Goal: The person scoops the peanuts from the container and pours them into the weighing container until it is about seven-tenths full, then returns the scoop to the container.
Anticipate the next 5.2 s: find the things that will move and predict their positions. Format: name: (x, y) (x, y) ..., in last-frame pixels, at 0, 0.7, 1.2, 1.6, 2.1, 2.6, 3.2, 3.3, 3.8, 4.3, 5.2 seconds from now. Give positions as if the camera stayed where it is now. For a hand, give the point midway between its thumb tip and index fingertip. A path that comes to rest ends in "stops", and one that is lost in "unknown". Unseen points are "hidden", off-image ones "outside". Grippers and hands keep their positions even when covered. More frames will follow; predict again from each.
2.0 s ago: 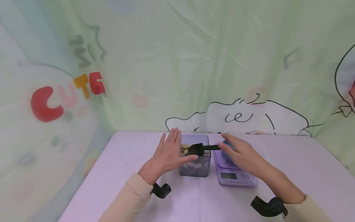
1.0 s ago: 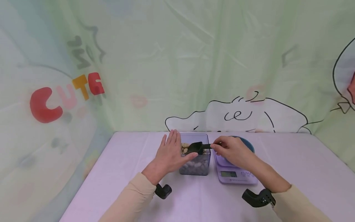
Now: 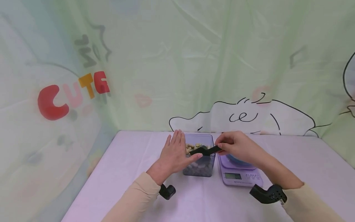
black plastic scoop: (206, 151) (206, 150) (207, 146) (207, 143) (205, 147) (202, 147) (201, 146) (201, 146) (200, 149) (201, 148) (201, 146)
right hand: (224, 146) (222, 147) (224, 140) (223, 137) (218, 143) (212, 142) (212, 140) (211, 140) (211, 144) (212, 142) (215, 138)

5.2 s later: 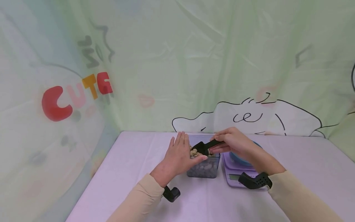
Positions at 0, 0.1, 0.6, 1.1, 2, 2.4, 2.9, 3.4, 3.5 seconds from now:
black plastic scoop: (205, 147) (205, 147) (204, 147) (203, 147) (205, 145) (209, 145) (214, 145) (223, 141) hidden
right hand: (220, 139) (219, 140) (219, 140) (218, 141) (224, 137) (230, 138) (235, 139) (246, 135) unknown

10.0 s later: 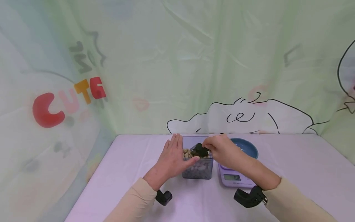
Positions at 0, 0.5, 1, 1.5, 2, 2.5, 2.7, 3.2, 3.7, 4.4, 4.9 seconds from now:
right hand: (214, 147) (214, 147) (212, 147) (213, 147) (211, 147) (210, 145) (211, 143) (213, 142) (213, 142) (220, 142) (219, 143)

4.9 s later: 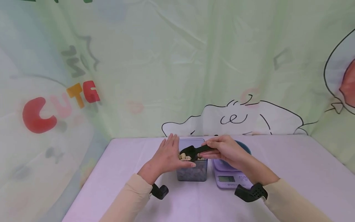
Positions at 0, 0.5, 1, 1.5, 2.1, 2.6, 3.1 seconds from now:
black plastic scoop: (195, 151) (195, 151) (198, 150) (203, 147) (226, 139) (241, 142) hidden
right hand: (212, 144) (214, 144) (218, 143) (224, 140) (249, 134) (262, 134) unknown

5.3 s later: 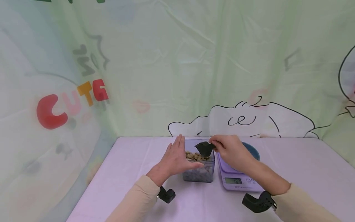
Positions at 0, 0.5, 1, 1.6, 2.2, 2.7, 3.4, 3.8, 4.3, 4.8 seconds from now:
black plastic scoop: (207, 148) (202, 152) (202, 153) (200, 155) (199, 155) (200, 154) (200, 154) (199, 154) (200, 151) (202, 150)
right hand: (219, 143) (213, 147) (213, 148) (212, 151) (210, 149) (212, 147) (212, 147) (211, 147) (215, 144) (219, 142)

